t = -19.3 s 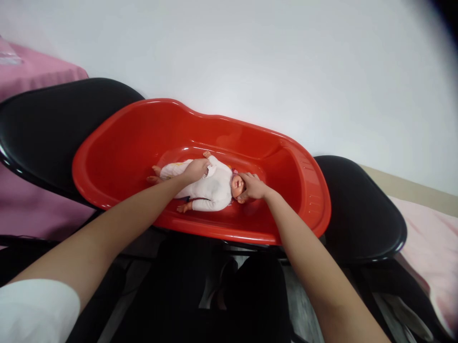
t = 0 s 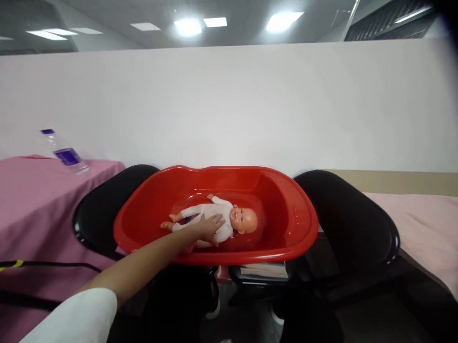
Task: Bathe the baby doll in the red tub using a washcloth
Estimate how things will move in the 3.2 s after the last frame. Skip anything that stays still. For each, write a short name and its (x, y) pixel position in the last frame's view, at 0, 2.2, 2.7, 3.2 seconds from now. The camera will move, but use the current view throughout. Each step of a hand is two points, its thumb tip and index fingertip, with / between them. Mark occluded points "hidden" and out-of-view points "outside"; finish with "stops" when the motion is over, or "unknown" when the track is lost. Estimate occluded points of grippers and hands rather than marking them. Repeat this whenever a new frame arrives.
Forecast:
baby doll in white onesie: (215, 219) (210, 204) (212, 203) (214, 202)
white washcloth: hidden (216, 226) (221, 221) (232, 216)
left hand: (216, 243)/(226, 221) (203, 204)/(206, 200) unknown
right hand: (201, 258)/(204, 254) (220, 230)/(221, 231) (218, 221)/(218, 225) (240, 216)/(241, 220)

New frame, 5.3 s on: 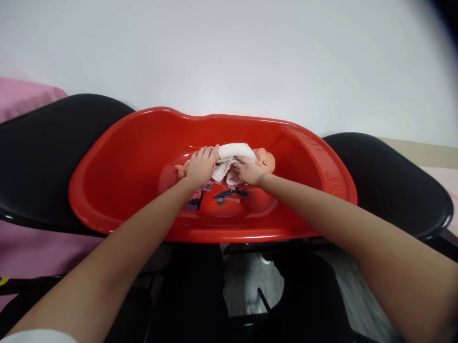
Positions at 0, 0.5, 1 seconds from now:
white washcloth: hidden (250, 166) (216, 173)
left hand: (216, 163)/(217, 146) (217, 152)/(219, 145) (214, 151)/(216, 147)

